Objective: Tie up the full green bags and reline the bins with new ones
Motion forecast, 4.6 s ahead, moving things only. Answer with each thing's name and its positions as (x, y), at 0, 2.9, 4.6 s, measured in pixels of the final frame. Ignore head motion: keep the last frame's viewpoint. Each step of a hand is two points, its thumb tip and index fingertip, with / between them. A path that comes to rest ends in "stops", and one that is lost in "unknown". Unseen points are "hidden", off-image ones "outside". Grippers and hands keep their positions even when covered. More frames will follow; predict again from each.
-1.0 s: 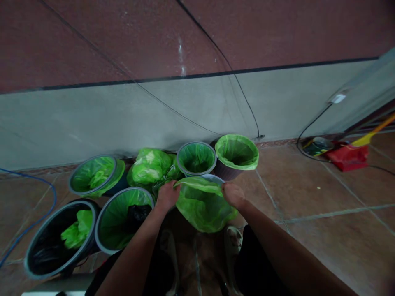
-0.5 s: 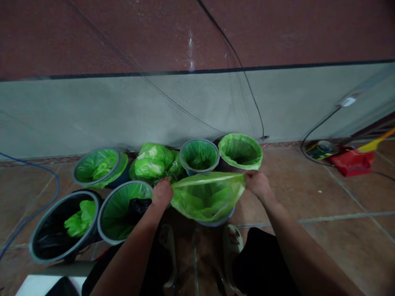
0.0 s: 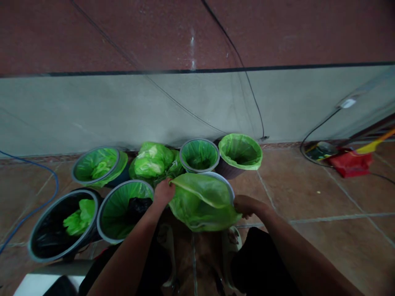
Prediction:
green plastic bin liner: (202, 203) (213, 199) (218, 201)
left hand: (171, 183)/(174, 182) (190, 188)/(190, 180) (186, 180)/(188, 183)
right hand: (235, 203)/(236, 207) (228, 191)/(224, 179) (238, 193)/(239, 193)

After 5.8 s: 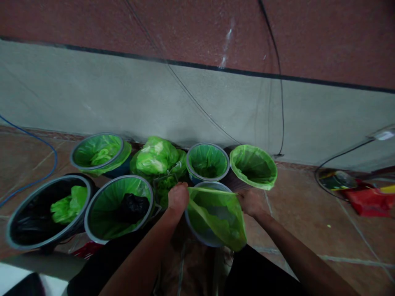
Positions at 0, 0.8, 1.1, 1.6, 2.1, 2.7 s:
left hand: (185, 189)/(186, 191) (183, 190)/(188, 188) (188, 191)/(192, 188) (177, 193)/(180, 192) (188, 193)/(188, 187) (197, 197)/(201, 188)
right hand: (238, 196)/(237, 202) (243, 202)/(242, 200) (222, 202)/(220, 197) (234, 192)/(231, 192) (238, 205)/(234, 203) (216, 191)/(215, 183)

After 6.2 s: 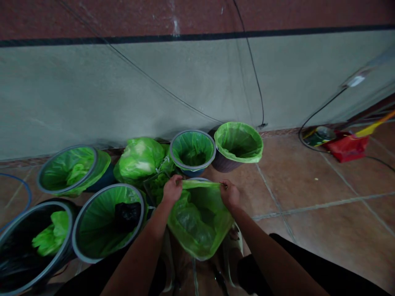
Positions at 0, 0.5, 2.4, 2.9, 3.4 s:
pale blue-grey plastic bin: (197, 213) (195, 211) (207, 277) (199, 277) (195, 268)
left hand: (180, 181)/(183, 178) (180, 182)/(182, 180) (176, 235)/(173, 230) (180, 245)/(177, 241) (180, 244)/(181, 243)
right hand: (222, 186)/(219, 183) (216, 185)/(215, 183) (225, 229)/(224, 235) unknown

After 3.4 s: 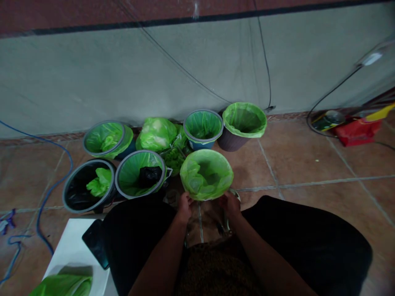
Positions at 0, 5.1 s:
left hand: (191, 192)/(192, 193) (205, 151)/(206, 150)

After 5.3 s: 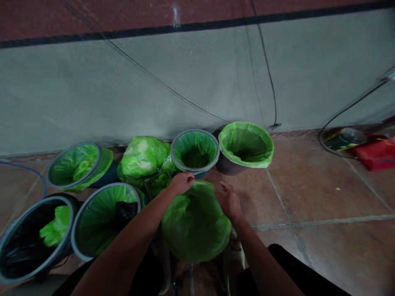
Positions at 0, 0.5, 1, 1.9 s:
left hand: (193, 182)/(195, 182) (189, 179)/(191, 183) (196, 178)/(192, 182) (193, 185)/(193, 174)
right hand: (214, 192)/(218, 184) (212, 186)/(209, 189) (214, 182)/(212, 189) (223, 196)/(221, 195)

